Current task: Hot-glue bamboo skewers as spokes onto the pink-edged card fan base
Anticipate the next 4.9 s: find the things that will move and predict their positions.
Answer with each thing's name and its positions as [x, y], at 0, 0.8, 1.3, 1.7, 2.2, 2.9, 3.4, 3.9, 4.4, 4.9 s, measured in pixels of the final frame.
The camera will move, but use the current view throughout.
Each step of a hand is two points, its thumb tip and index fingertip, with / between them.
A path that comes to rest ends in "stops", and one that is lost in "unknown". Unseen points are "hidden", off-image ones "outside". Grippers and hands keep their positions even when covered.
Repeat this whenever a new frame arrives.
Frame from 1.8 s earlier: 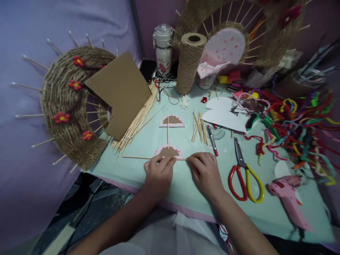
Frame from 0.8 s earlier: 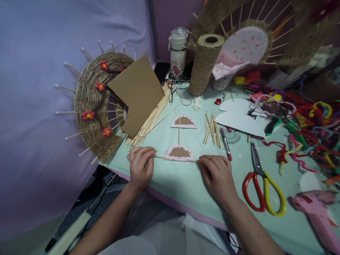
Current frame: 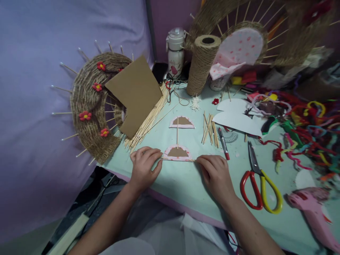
left hand: [161, 158]/[163, 155] [179, 158]/[182, 156] [179, 157]/[182, 158] [180, 157]/[182, 157] [181, 158]/[182, 158] [180, 158]/[182, 158] [180, 159]/[182, 159] [180, 159]/[183, 156] [153, 156]/[158, 152] [154, 158]/[161, 155]

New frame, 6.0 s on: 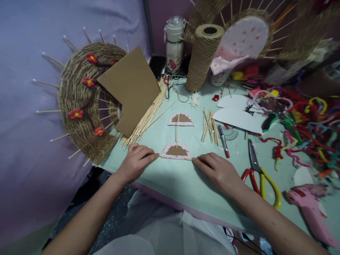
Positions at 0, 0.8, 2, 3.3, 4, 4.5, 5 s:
left hand: [151, 157]/[159, 155] [152, 157]/[160, 155] [152, 156]/[160, 154] [176, 159]/[185, 155] stops

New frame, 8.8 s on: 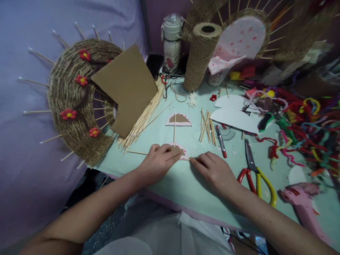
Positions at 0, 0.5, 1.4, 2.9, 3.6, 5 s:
left hand: [176, 161]/[183, 156] [176, 161]/[184, 157] [176, 160]/[183, 157] [171, 157]/[182, 154] [173, 159]/[182, 155] [170, 157]/[181, 152]

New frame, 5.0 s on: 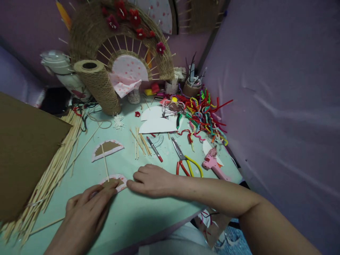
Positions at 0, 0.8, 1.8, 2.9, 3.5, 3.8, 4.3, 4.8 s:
pink-edged card fan base with glued skewers: [112, 184] [111, 188] [110, 192] stops
left hand: [106, 200]/[120, 185] [111, 201]/[121, 190] stops
right hand: [136, 185]/[129, 182] [138, 187]/[131, 186] [137, 190]/[133, 188] stops

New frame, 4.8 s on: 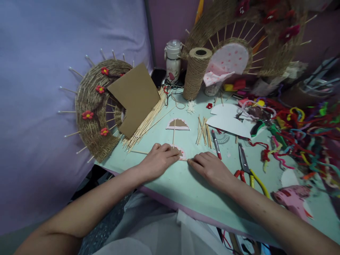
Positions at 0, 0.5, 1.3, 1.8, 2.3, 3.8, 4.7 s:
left hand: [175, 161]/[182, 157] [176, 162]/[181, 158] [149, 158]/[156, 155] [145, 158]/[151, 156] [151, 159]/[154, 152] [167, 155]/[170, 138] [199, 126]/[198, 129]
right hand: [193, 164]/[189, 162] [194, 164]/[189, 162] [206, 186]/[205, 176] [208, 188]/[206, 180] [207, 187]/[204, 180] [208, 186]/[204, 179] [208, 184]/[205, 179]

